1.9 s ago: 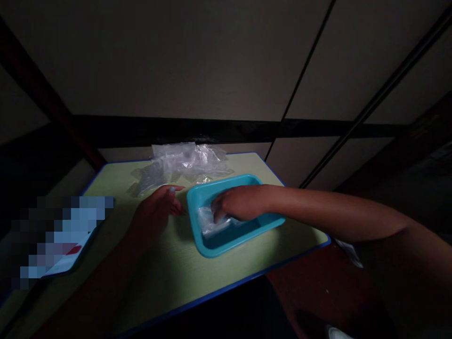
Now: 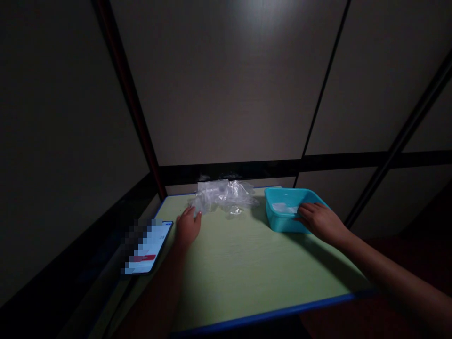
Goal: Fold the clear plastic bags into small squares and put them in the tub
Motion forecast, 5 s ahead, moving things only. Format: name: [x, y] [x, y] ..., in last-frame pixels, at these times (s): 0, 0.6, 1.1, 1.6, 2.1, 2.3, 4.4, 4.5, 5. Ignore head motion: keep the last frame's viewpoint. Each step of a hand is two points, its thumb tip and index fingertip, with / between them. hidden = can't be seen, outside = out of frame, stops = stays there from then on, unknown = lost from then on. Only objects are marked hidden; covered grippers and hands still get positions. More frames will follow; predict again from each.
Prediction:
clear plastic bag: [200, 203] [196, 206] [229, 225] [241, 232] [239, 233] [236, 233] [233, 240] [231, 238] [232, 236]
left hand: [199, 212]/[199, 208] [180, 201]/[183, 198] [220, 218]/[217, 208] [223, 233]/[222, 217] [219, 222]/[219, 223] [217, 219]/[216, 219] [216, 224]/[214, 221] unknown
right hand: [296, 218]/[300, 217] [237, 228]/[232, 211] [235, 226]/[233, 210] [236, 219]/[231, 215] [236, 211]/[234, 216] [231, 223]/[233, 216] [243, 208]/[244, 212] stops

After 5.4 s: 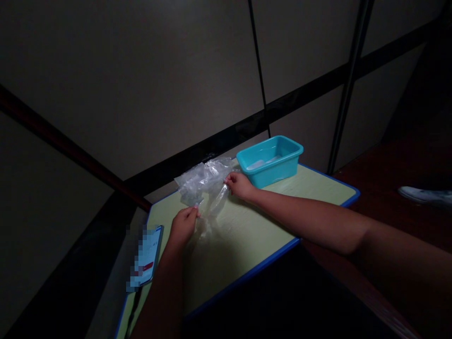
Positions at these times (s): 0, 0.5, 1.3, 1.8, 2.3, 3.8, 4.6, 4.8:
clear plastic bag: [212, 212] [212, 213] [213, 207] [215, 211] [214, 216] [219, 219] [217, 221] [219, 223]
left hand: [198, 208]/[198, 216] [193, 203]/[193, 208] [205, 216]/[198, 223] [214, 216]/[212, 207] [225, 232]/[214, 206] [206, 212]/[206, 207] [196, 215]/[192, 211] [196, 216]/[190, 211]
right hand: [224, 181]/[226, 184] [225, 182]/[227, 185] [226, 187]/[224, 181] [222, 210]/[220, 210] [227, 208]/[221, 210] [221, 206]/[219, 201] [230, 227]/[216, 214] [228, 224]/[220, 216]

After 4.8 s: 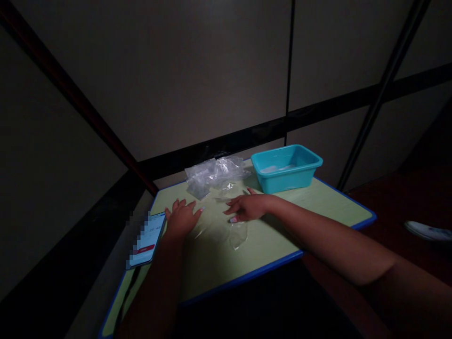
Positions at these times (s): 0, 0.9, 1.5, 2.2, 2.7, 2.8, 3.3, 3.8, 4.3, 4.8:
clear plastic bag: [222, 220] [226, 222] [224, 216] [224, 216] [223, 216] [224, 216] [221, 212] stops
left hand: [201, 209]/[195, 203] [216, 208]/[213, 200] [219, 227]/[207, 220] [220, 228]/[213, 228] [225, 250]/[233, 237] [225, 251]/[233, 235] [219, 234]/[215, 222] unknown
right hand: [233, 223]/[224, 213] [228, 225]/[220, 203] unknown

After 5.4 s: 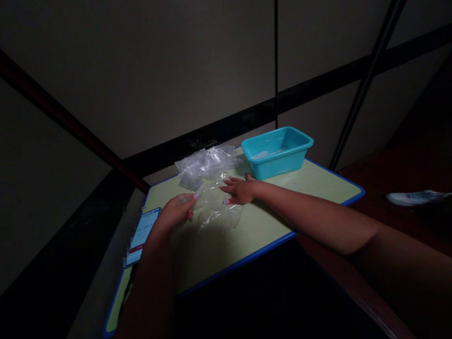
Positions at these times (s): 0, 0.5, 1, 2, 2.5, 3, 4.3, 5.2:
clear plastic bag: [216, 202] [218, 203] [221, 209] [222, 213] stops
left hand: [198, 196]/[196, 196] [198, 195]/[198, 198] [215, 206]/[209, 190] [227, 206]/[219, 186] [229, 202]/[219, 189] [205, 200]/[191, 194] [224, 203]/[216, 191] [222, 204]/[209, 190]

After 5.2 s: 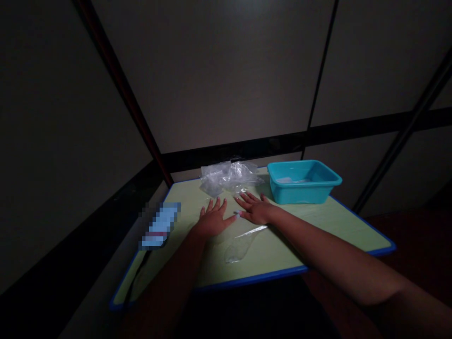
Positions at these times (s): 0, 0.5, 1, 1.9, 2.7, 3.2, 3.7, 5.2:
clear plastic bag: [234, 225] [232, 224] [235, 227] [236, 220] [234, 222] [235, 222] [231, 226] [228, 218]
left hand: [237, 216]/[226, 200] [225, 210]/[214, 198] [248, 221]/[232, 202] [237, 213]/[226, 200] [210, 245]/[211, 207] [232, 215]/[231, 200] [232, 219]/[229, 203] [223, 194]/[224, 204]
right hand: [236, 213]/[235, 197] [236, 213]/[235, 198] [236, 211]/[230, 199] [237, 211]/[234, 197] [237, 215]/[236, 196] [241, 211]/[238, 194] [234, 232]/[228, 204] [233, 228]/[234, 228]

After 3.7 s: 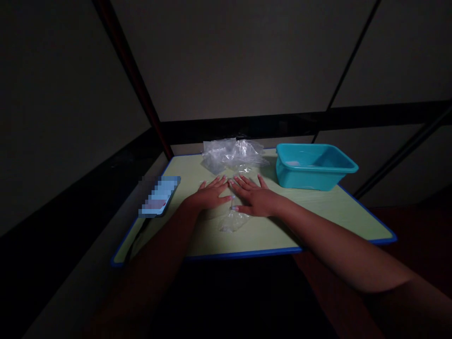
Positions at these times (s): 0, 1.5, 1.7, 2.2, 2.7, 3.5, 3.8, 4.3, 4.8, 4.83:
clear plastic bag: [230, 203] [229, 195] [233, 192] [234, 190] [235, 187] [238, 185] [238, 186] [238, 189] [235, 195] [235, 197]
left hand: [232, 198]/[230, 181] [226, 171]/[226, 182] [230, 177]/[228, 188] [234, 188]/[229, 185] [227, 172]/[227, 177] [231, 181]/[237, 176] [235, 187]/[237, 179] [235, 186]/[235, 186] [233, 212]/[227, 213] [232, 215]/[227, 216]
right hand: [234, 210]/[229, 182] [233, 206]/[235, 206] [235, 196]/[236, 197] [234, 194]/[236, 195] [239, 189]/[239, 190] [237, 184]/[241, 187] [236, 187]/[240, 189] [234, 192]/[238, 193] [236, 196]/[233, 187] [236, 199]/[232, 187]

